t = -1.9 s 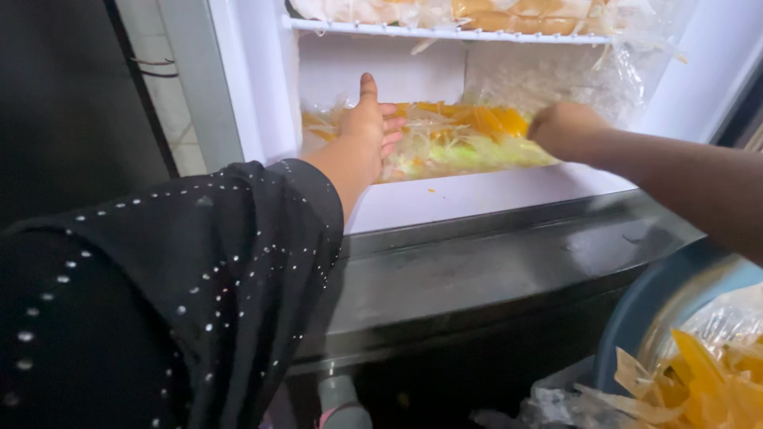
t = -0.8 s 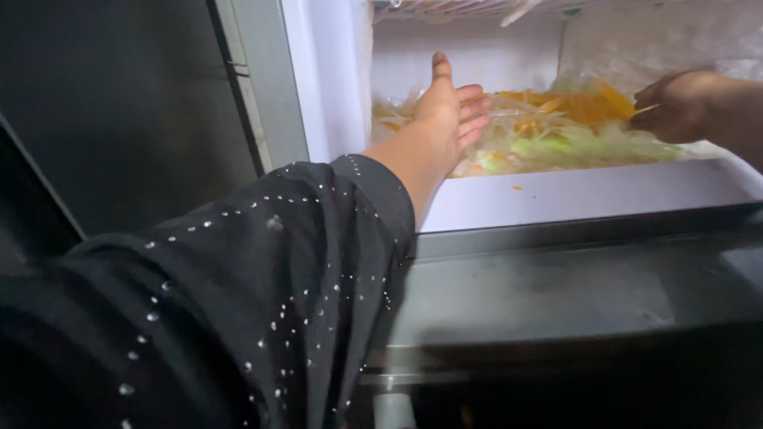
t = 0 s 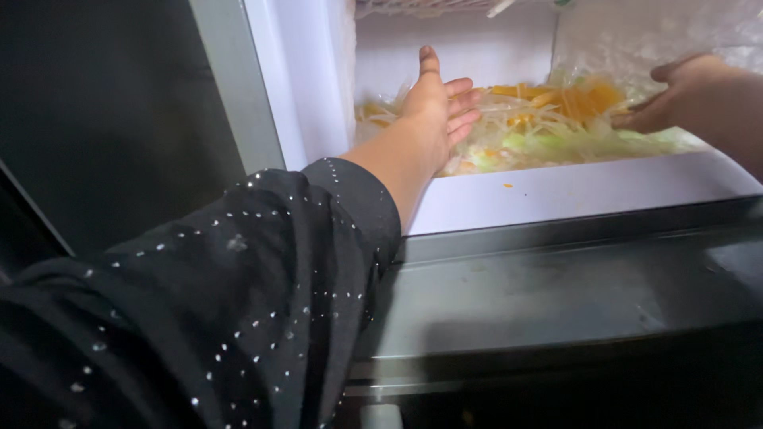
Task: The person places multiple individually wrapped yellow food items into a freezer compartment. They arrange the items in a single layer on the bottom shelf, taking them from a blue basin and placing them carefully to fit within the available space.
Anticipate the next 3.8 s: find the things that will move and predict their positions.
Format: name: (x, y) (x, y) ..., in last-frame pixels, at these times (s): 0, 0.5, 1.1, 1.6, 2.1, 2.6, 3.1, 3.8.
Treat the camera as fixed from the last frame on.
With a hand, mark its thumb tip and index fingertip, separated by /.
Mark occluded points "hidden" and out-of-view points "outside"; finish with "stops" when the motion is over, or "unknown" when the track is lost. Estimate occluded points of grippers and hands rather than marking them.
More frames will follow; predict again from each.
left hand: (425, 50)/(473, 83) (431, 50)/(478, 85) (437, 50)/(484, 87) (426, 49)/(472, 83) (435, 48)/(480, 85) (437, 57)/(478, 90) (465, 68)/(498, 93) (627, 156)/(711, 185)
right hand: (621, 132)/(666, 84) (668, 47)/(651, 89) (670, 45)/(624, 86) (657, 56)/(604, 102) (617, 62)/(582, 100) (649, 66)/(601, 90) (693, 86)/(643, 100) outside

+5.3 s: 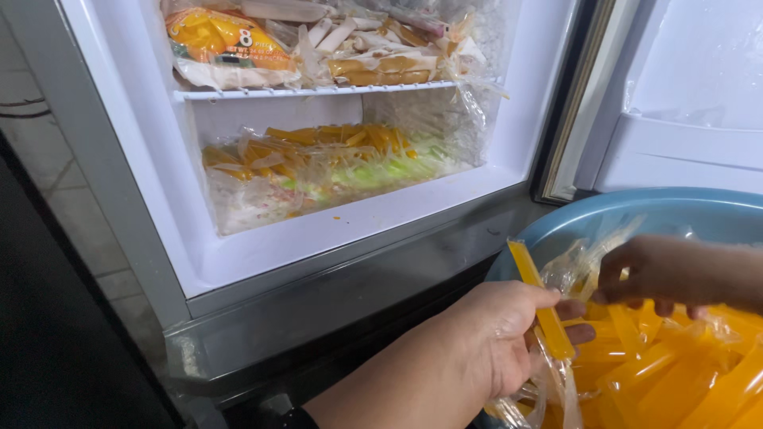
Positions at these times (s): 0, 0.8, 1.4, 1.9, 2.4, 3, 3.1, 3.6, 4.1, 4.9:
yellow ice pop in clear wrapper: (540, 300) (541, 298) (552, 305) (542, 310) (542, 322) (531, 317) (533, 319) (437, 266) (332, 211) (305, 207)
yellow ice pop in clear wrapper: hidden (594, 252) (566, 289) (554, 293) (557, 304) (544, 300) (546, 297) (446, 238) (343, 197) (312, 190)
yellow ice pop in clear wrapper: hidden hidden hidden (599, 249) (569, 287) (548, 278) (550, 273) (447, 221) (343, 176) (303, 166)
yellow ice pop in clear wrapper: hidden hidden hidden hidden hidden (576, 251) (556, 252) (452, 211) (343, 171) (400, 155)
left hand: (552, 292)/(566, 300) (559, 293)/(563, 286) (578, 297)/(583, 295) (578, 296)/(587, 292) (585, 302)/(591, 306) (573, 286)/(586, 292) (573, 276)/(587, 284) (463, 224)/(472, 221) (349, 176)/(355, 179) (317, 166)/(318, 173)
right hand: (596, 298)/(603, 295) (584, 255)/(593, 259) (663, 312)/(616, 312) (593, 238)/(596, 243) (619, 338)/(606, 321) (576, 248)/(579, 253) (557, 242)/(555, 248) (464, 205)/(451, 215) (361, 189)/(349, 182) (416, 157)/(418, 156)

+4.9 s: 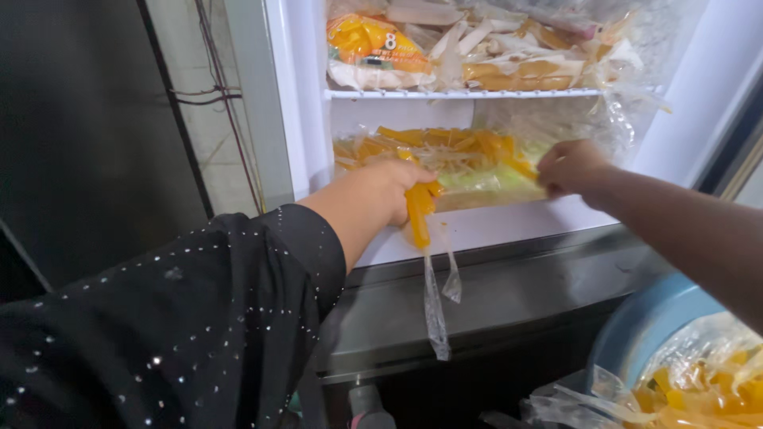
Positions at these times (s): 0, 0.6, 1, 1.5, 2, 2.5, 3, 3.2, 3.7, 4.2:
yellow ice pop in clear wrapper: (424, 195) (422, 197) (424, 195) (426, 195) (424, 193) (424, 195) (424, 193) (424, 190) (480, 175) (523, 183)
yellow ice pop in clear wrapper: (420, 170) (421, 173) (427, 170) (432, 166) (526, 176) (542, 183) (549, 185) stops
yellow ice pop in clear wrapper: (523, 169) (548, 181) (550, 182) stops
left hand: (434, 172)/(432, 178) (431, 176)/(430, 179) (433, 172)/(431, 175) (436, 171)/(434, 171) (422, 169)/(428, 174) (420, 166)/(429, 175) (419, 163)/(426, 173) (417, 163)/(427, 171) (418, 165)/(426, 172) (413, 170)/(418, 170)
right hand: (542, 173)/(543, 173) (580, 182)/(569, 179) (486, 168)/(484, 170) (447, 184)/(448, 185) (546, 192)/(551, 185) (563, 190)/(568, 184) (519, 168)/(528, 164) (447, 177)/(448, 177) (484, 182)/(486, 167) (533, 182)/(541, 180)

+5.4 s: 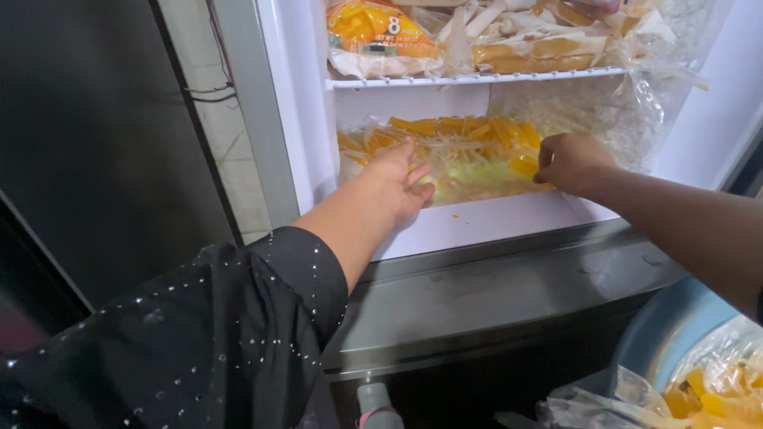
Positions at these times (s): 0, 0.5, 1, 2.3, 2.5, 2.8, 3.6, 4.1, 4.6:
yellow ice pop in clear wrapper: (528, 168) (545, 177) stops
left hand: (409, 142)/(410, 142) (407, 143)/(415, 152) (452, 146)/(472, 154) (762, 297)/(760, 345) (760, 298)/(762, 345) (757, 300)/(758, 347) (731, 279)/outside outside outside
right hand: (540, 181)/(548, 172) (568, 163)/(571, 162) (661, 239)/(665, 240) outside outside outside outside/(731, 362) outside outside

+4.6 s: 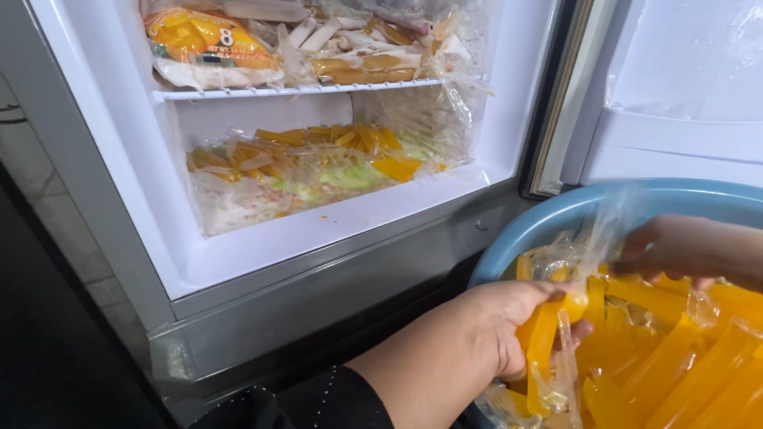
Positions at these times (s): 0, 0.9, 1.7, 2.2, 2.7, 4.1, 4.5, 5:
yellow ice pop in clear wrapper: (540, 349) (534, 347) (539, 351) (534, 340) (537, 320) (356, 219) (336, 213) (328, 209)
yellow ice pop in clear wrapper: hidden hidden hidden hidden (642, 224) (368, 173) (381, 169) (378, 172)
yellow ice pop in clear wrapper: hidden (635, 261) (559, 319) (555, 298) (558, 273) (364, 185) (341, 181) (333, 176)
yellow ice pop in clear wrapper: hidden (562, 314) (550, 312) (542, 310) (545, 285) (357, 193) (336, 190) (327, 185)
left hand: (572, 285)/(577, 302) (567, 309)/(575, 316) (556, 268)/(584, 292) (563, 274)/(567, 290) (563, 252)/(567, 260) (365, 164)/(373, 173) (342, 159)/(346, 174) (329, 155)/(334, 166)
right hand: (619, 266)/(611, 262) (619, 243)/(607, 236) (569, 312)/(558, 292) (644, 321)/(649, 306) (619, 215)/(619, 207) (383, 183)/(374, 173) (392, 167)/(393, 164) (386, 170)/(386, 166)

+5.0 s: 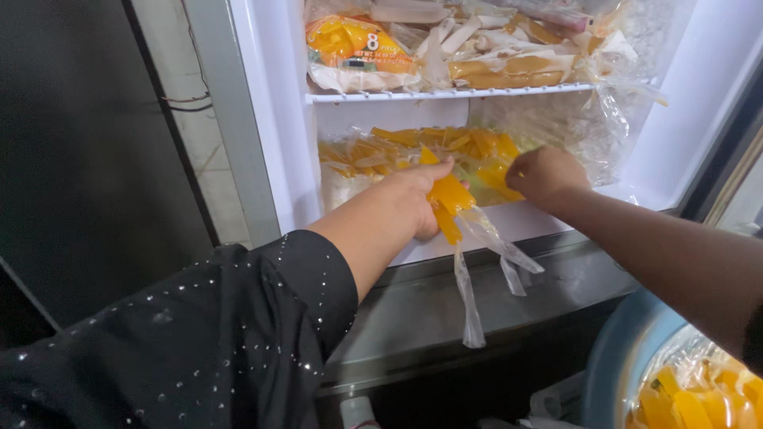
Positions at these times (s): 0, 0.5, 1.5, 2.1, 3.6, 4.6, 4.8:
yellow ice pop in clear wrapper: (441, 214) (433, 206) (437, 205) (437, 206) (412, 189) (399, 179) (401, 180)
yellow ice pop in clear wrapper: (444, 191) (436, 189) (434, 187) (466, 174) hidden hidden hidden
yellow ice pop in clear wrapper: hidden hidden hidden (436, 191) (470, 180) hidden hidden
yellow ice pop in clear wrapper: hidden hidden hidden hidden (419, 194) (446, 176) (459, 183)
left hand: (450, 160)/(453, 172) (440, 154)/(444, 167) (433, 163)/(439, 168) (436, 167)/(438, 172) (415, 167)/(416, 166) (411, 165)/(408, 163) (413, 166)/(411, 162)
right hand: (510, 181)/(510, 177) (455, 183)/(453, 175) (441, 179)/(443, 180) (476, 186)/(475, 172) (472, 188)/(471, 175) (453, 194)/(449, 178) (467, 198)/(467, 187)

